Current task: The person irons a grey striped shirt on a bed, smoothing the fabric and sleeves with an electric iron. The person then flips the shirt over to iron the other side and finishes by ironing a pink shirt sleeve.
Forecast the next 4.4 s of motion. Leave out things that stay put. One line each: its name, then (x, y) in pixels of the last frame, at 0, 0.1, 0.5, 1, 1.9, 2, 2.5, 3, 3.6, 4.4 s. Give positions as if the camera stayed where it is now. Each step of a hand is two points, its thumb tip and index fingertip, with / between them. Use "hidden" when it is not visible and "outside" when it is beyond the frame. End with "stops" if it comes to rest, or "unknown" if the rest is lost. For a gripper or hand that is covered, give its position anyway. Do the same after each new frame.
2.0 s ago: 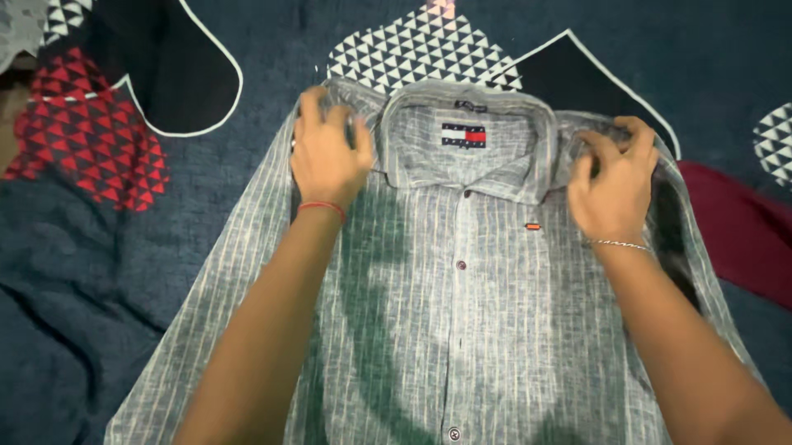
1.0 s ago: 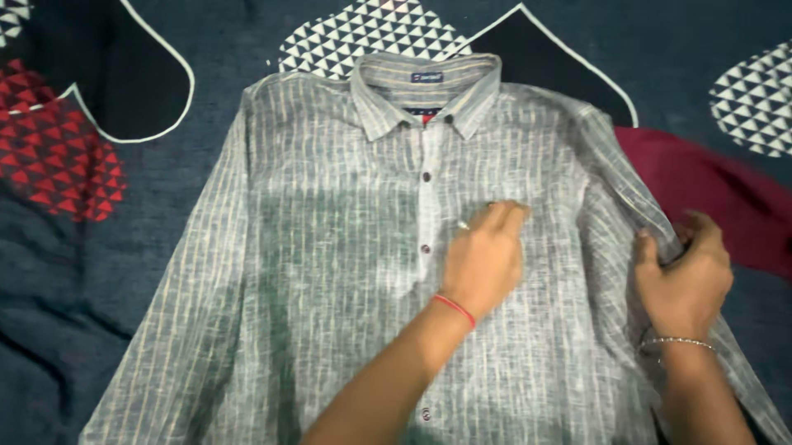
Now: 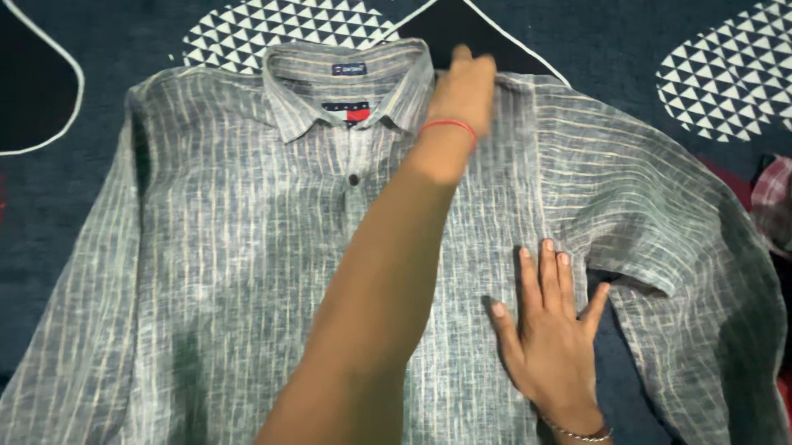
grey striped shirt: (353, 303) (350, 304) (348, 350) (345, 378) (346, 320) (362, 312) (325, 325) (316, 392) outside outside
left hand: (475, 91)/(493, 52) (479, 85)/(489, 57) (483, 292)/(494, 249) (246, 310)/(217, 261) (217, 90)/(216, 67) (232, 78)/(232, 57) (243, 198)/(215, 158) (79, 426)/(68, 417) outside outside
right hand: (501, 301)/(527, 250) (545, 303)/(562, 279) (574, 289)/(606, 288) (299, 332)/(325, 272) (252, 329)/(271, 254) (251, 328)/(271, 255) (242, 343)/(264, 257) (263, 351)/(281, 261) outside outside

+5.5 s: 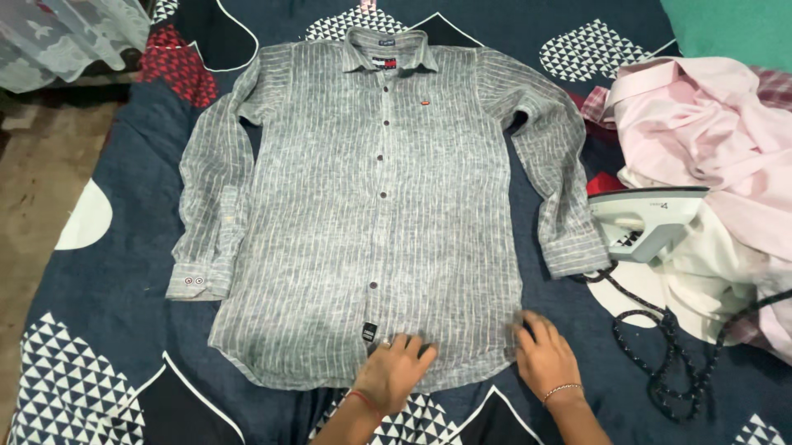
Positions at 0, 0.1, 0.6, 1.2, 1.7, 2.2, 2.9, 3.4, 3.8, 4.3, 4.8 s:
grey striped shirt: (381, 204) (383, 206) (364, 204) (368, 204) (376, 203) stops
white and grey electric iron: (643, 222) (643, 222) (643, 222) (643, 222) (643, 222) (643, 222) (722, 303) (488, 314) (499, 359) (519, 324) (547, 277)
left hand: (406, 378)/(429, 353) (409, 374)/(421, 363) (354, 377)/(356, 356) (365, 395)/(370, 378) (425, 311)/(422, 287) (461, 380)/(452, 316) (446, 374)/(437, 312) (408, 333)/(395, 287) (402, 326)/(388, 281) (408, 325)/(392, 281) (406, 330)/(391, 287)
right hand: (519, 349)/(513, 326) (523, 352)/(518, 335) (438, 372)/(429, 342) (391, 354)/(388, 344) (502, 321)/(511, 300) (609, 265)/(640, 252) (722, 312)/(722, 308) (493, 274)/(500, 294) (513, 320)/(528, 335) (533, 284)/(556, 301) (565, 239)/(576, 259)

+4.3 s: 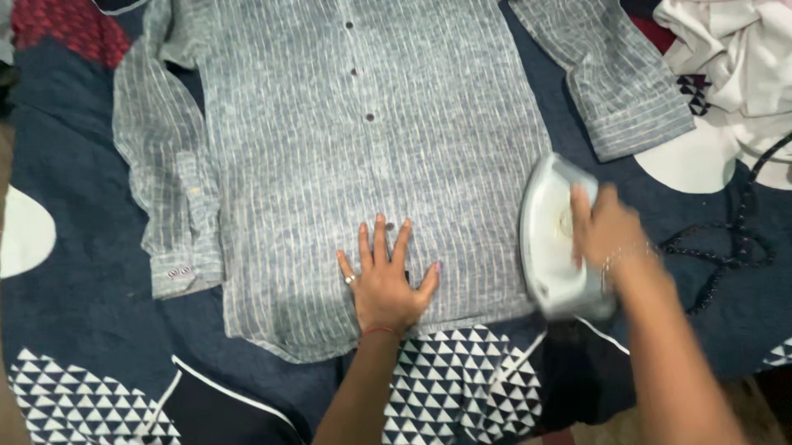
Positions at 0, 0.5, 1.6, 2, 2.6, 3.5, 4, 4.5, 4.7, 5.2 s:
white and grey electric iron: (563, 239) (583, 179) (490, 228) (466, 344) (566, 343) (422, 315) (348, 283) (306, 223) (331, 317) (250, 258)
left hand: (436, 269)/(406, 225) (434, 275)/(406, 231) (435, 275)/(401, 225) (400, 274)/(386, 229) (442, 372)/(427, 316) (455, 323)/(437, 314) (357, 264)/(364, 279) (311, 203)/(318, 224) (351, 319)/(344, 316) (248, 234)/(258, 255)
right hand: (574, 189)/(599, 204) (603, 127)/(614, 150) (489, 187)/(512, 190) (471, 300)/(493, 299) (593, 291)/(621, 307) (473, 301)/(452, 301) (390, 236)/(399, 199) (377, 258)/(404, 205) (376, 259)/(406, 205) (376, 253)/(405, 195)

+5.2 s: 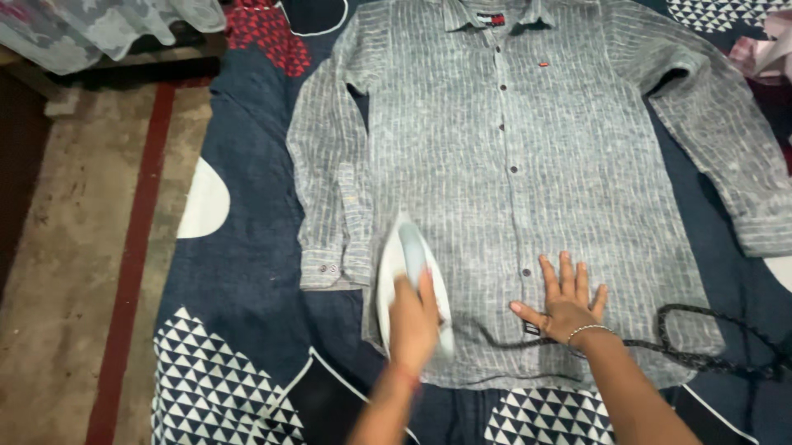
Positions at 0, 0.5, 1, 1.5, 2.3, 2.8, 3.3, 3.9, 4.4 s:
white and grey electric iron: (412, 290) (377, 248) (378, 224) (465, 227) (463, 152) (431, 195) (397, 241) (433, 252) (511, 193)
left hand: (427, 272)/(422, 290) (389, 229)/(389, 250) (387, 207)/(387, 224) (475, 216)/(466, 228) (477, 134)/(471, 150) (447, 182)/(444, 194) (412, 239)/(401, 240) (449, 253)/(438, 248) (527, 191)/(515, 189)
right hand: (510, 307)/(545, 257) (515, 312)/(542, 233) (509, 316)/(534, 235) (503, 325)/(532, 246) (509, 210)/(514, 182) (510, 213)/(514, 184) (512, 215)/(514, 186) (509, 221)/(515, 192) (566, 228)/(575, 199)

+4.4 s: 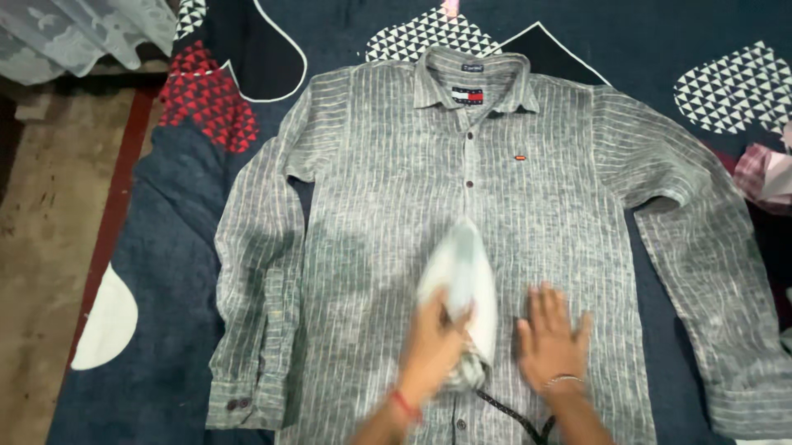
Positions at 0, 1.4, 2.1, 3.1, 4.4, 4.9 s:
grey striped shirt: (465, 290) (465, 290) (453, 274) (459, 245) stops
white and grey electric iron: (457, 300) (555, 370) (590, 358) (548, 147) (521, 122) (507, 208)
left hand: (473, 305)/(462, 292) (577, 375)/(563, 354) (626, 375)/(595, 345) (566, 124)/(552, 137) (539, 94)/(526, 106) (529, 194)/(513, 202)
right hand: (524, 321)/(536, 287) (609, 336)/(621, 301) (611, 216)/(611, 209) (590, 208)/(590, 174) (556, 212)/(585, 177) (545, 219)/(588, 175)

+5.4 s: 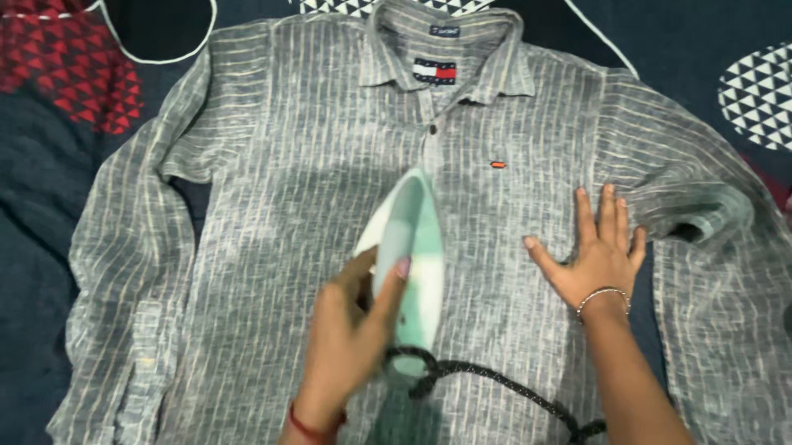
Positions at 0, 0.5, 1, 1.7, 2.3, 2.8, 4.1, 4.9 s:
white and grey electric iron: (402, 269) (382, 194) (354, 128) (334, 167) (330, 290) (288, 344) (340, 415) outside
left hand: (404, 269)/(398, 248) (403, 169)/(378, 163) (365, 86)/(361, 97) (347, 153)/(341, 143) (350, 294)/(346, 291) (305, 347)/(295, 324) (348, 419)/(353, 405) outside
right hand: (525, 243)/(586, 188) (490, 242)/(512, 194) (425, 221)/(443, 180) (405, 227)/(443, 173) (411, 232)/(449, 179) (399, 229)/(446, 169) (454, 397)/(527, 324) outside

